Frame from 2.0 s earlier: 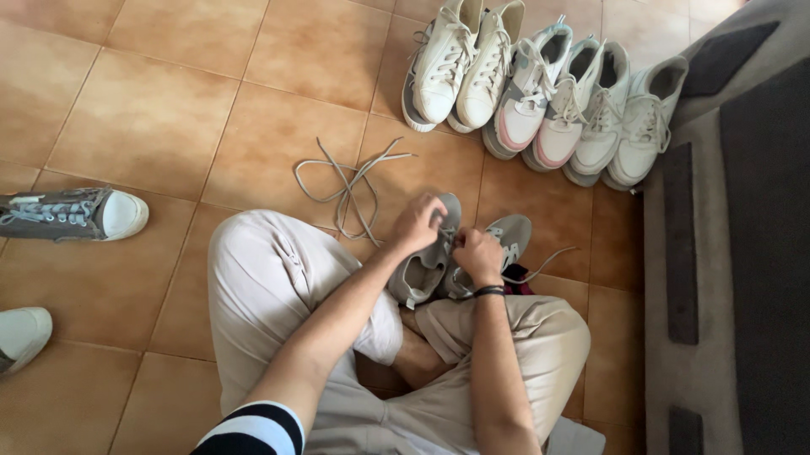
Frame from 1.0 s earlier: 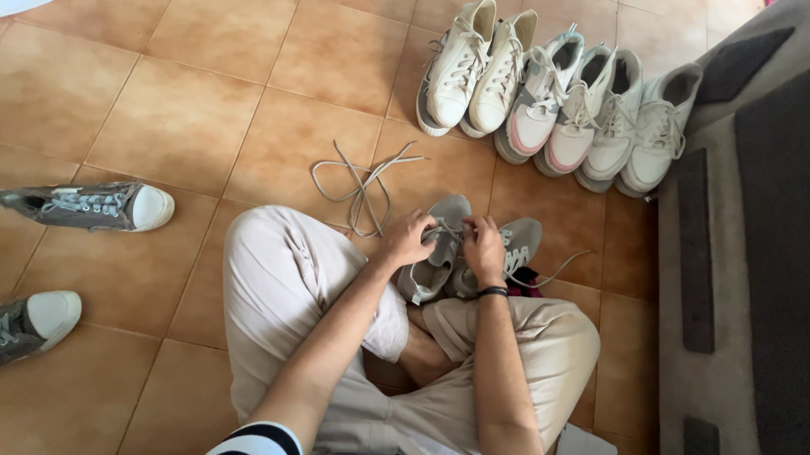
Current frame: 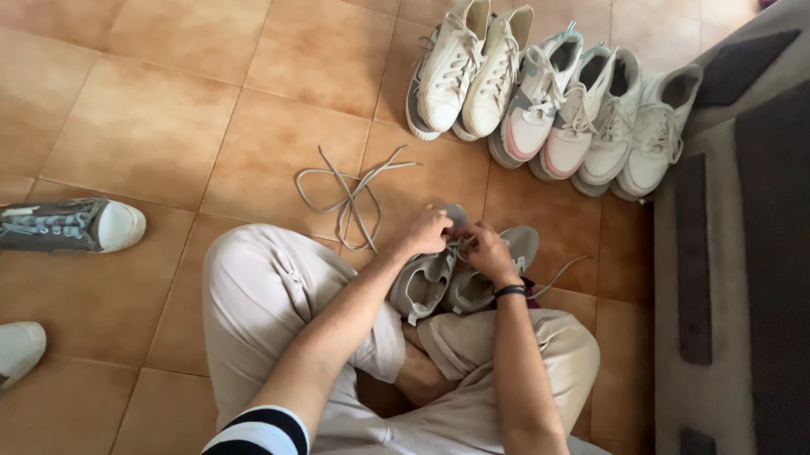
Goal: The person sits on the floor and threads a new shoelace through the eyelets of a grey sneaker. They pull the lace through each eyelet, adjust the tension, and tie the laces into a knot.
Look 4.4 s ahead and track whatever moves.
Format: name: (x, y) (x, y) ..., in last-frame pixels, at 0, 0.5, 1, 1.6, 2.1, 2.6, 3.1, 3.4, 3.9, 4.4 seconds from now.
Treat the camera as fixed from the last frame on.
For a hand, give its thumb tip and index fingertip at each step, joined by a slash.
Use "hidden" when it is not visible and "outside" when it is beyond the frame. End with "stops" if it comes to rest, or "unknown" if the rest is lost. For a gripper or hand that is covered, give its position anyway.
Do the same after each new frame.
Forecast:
grey shoelace: (452, 244) (449, 243) (451, 240) (452, 242) (444, 241) (434, 249) (433, 242) stops
left hand: (442, 238)/(446, 235) (445, 240)/(449, 233) (443, 233)/(447, 230) (445, 235)/(450, 228) (432, 222)/(432, 212) (422, 261)/(415, 236) (417, 246)/(411, 237) (418, 265)/(416, 236) (418, 257)/(420, 235) (408, 248)/(411, 220)
right hand: (473, 248)/(461, 234) (465, 241)/(461, 239) (461, 236)/(459, 234) (461, 242)/(461, 230) (458, 246)/(456, 235) (433, 266)/(458, 230) (442, 267)/(453, 240) (433, 287)/(455, 238) (445, 270)/(456, 242) (453, 260)/(452, 242)

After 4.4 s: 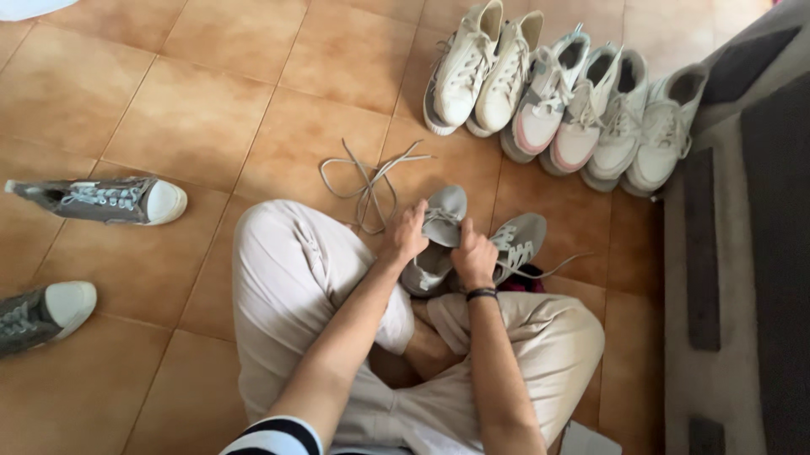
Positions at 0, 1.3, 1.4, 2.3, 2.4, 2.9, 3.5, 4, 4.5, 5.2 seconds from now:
left hand: (421, 230)/(424, 203) (404, 210)/(399, 223) (399, 204)/(394, 219) (242, 138)/(259, 153) (234, 140)/(252, 152) (317, 165)/(303, 147) (438, 240)/(429, 227) (431, 230)/(428, 227) stops
right hand: (463, 242)/(463, 225) (509, 245)/(505, 249) (521, 245)/(515, 248) (634, 284)/(636, 289) (649, 291)/(651, 296) (699, 248)/(698, 254) (635, 231)/(637, 232) (442, 234)/(446, 230) stops

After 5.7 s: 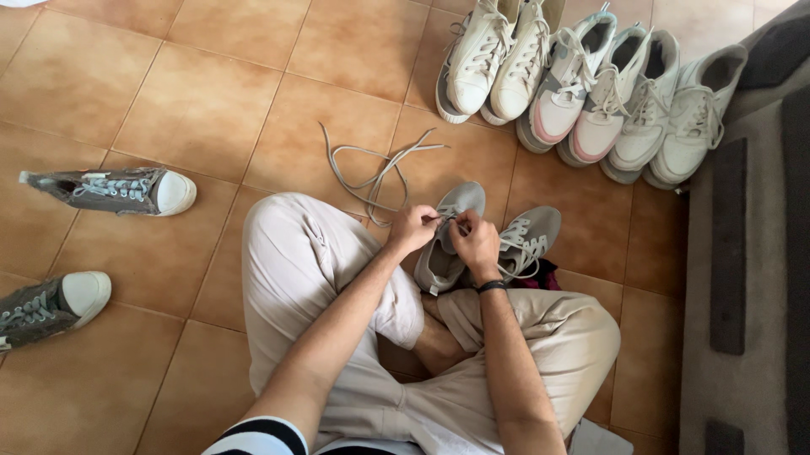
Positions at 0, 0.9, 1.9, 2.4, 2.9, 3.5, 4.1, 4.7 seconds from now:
left hand: (439, 220)/(437, 217) (439, 220)/(439, 216) (410, 213)/(414, 207) (350, 188)/(357, 175) (438, 222)/(437, 221) (432, 225)/(431, 220) (424, 220)/(422, 219) (389, 217)/(394, 205)
right hand: (451, 223)/(460, 222) (453, 220)/(458, 219) (445, 225)/(448, 219) (464, 223)/(458, 210) (481, 233)/(461, 217) (477, 214)/(473, 205) (459, 226)/(458, 214) (463, 221)/(460, 212)

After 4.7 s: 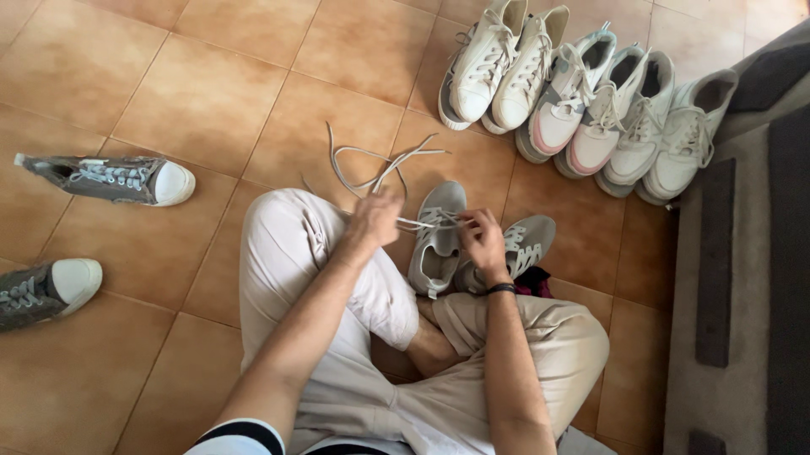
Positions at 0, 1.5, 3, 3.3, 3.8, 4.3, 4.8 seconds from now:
grey shoelace: (437, 224) (438, 220) (500, 230) (498, 234) (473, 219) (454, 226) (454, 225)
left hand: (391, 219)/(396, 207) (391, 146)/(386, 164) (535, 228)/(536, 234) (569, 242)/(574, 252) (514, 188)/(525, 198) (473, 221)/(472, 221) (451, 225)/(445, 222)
right hand: (465, 226)/(462, 216) (455, 238)/(462, 223) (599, 237)/(605, 226) (473, 237)/(480, 235) (466, 233)/(476, 227) stops

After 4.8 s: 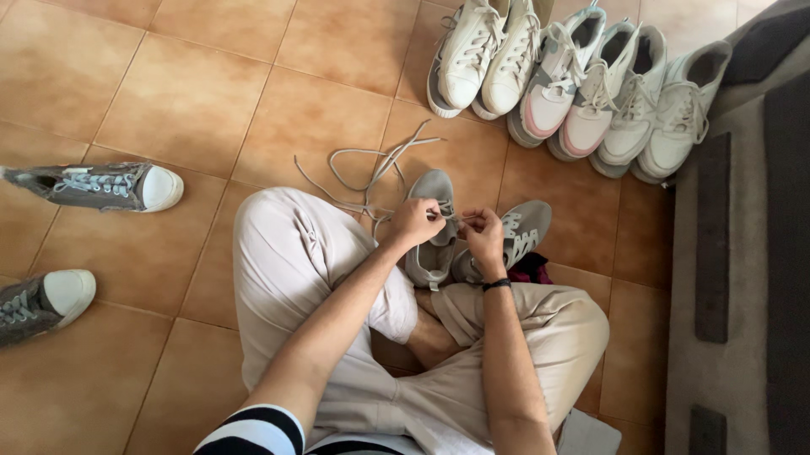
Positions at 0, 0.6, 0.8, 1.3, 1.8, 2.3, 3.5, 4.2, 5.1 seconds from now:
grey shoelace: (447, 216) (446, 215) (447, 217) (447, 216) (446, 218) (460, 219) (467, 228) (467, 226) (452, 214)
left hand: (443, 217)/(437, 214) (441, 215)/(438, 214) (442, 220)/(437, 218) (444, 217)/(436, 216) (446, 218)/(443, 215) (447, 215)/(461, 209) (460, 219)/(464, 223) (458, 217)/(462, 219) (434, 219)/(431, 215)
right hand: (461, 222)/(466, 215) (461, 222)/(466, 215) (461, 222)/(466, 215) (459, 221)/(459, 214) (461, 217)/(460, 216) (470, 222)/(472, 219) (564, 253)/(569, 239) (526, 238)/(521, 235) (486, 226)/(482, 225)

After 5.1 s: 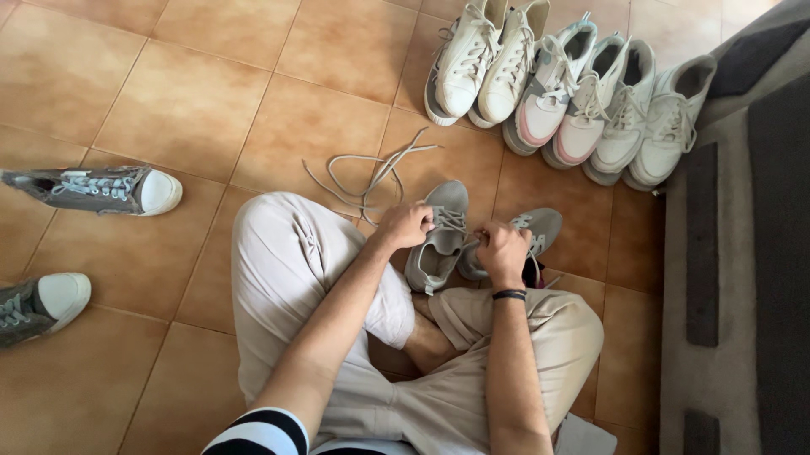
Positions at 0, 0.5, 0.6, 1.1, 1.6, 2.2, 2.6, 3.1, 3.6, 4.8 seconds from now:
grey sneaker: (438, 238) (439, 237) (439, 237) (435, 239) (435, 239) (435, 239) (435, 239) (435, 239) (435, 239) (409, 224)
grey shoelace: (448, 222) (446, 221) (446, 217) (445, 221) (444, 219) (439, 219) (443, 225) (445, 225) (435, 225) (410, 224)
left hand: (430, 227)/(427, 223) (427, 216)/(423, 220) (428, 212)/(423, 222) (436, 224)/(427, 221) (434, 221)/(428, 222) (426, 217)/(425, 227) (426, 220)/(420, 228) (414, 228)/(411, 240) (365, 179)/(368, 193) (413, 176)/(422, 173)
right hand: (481, 234)/(478, 233) (481, 239)/(482, 236) (476, 238)/(478, 237) (463, 239)/(463, 234) (465, 247)/(465, 244) (460, 235)/(460, 227) (478, 235)/(479, 230) (499, 249)/(501, 246) (483, 237)/(465, 208) (418, 246)/(443, 224)

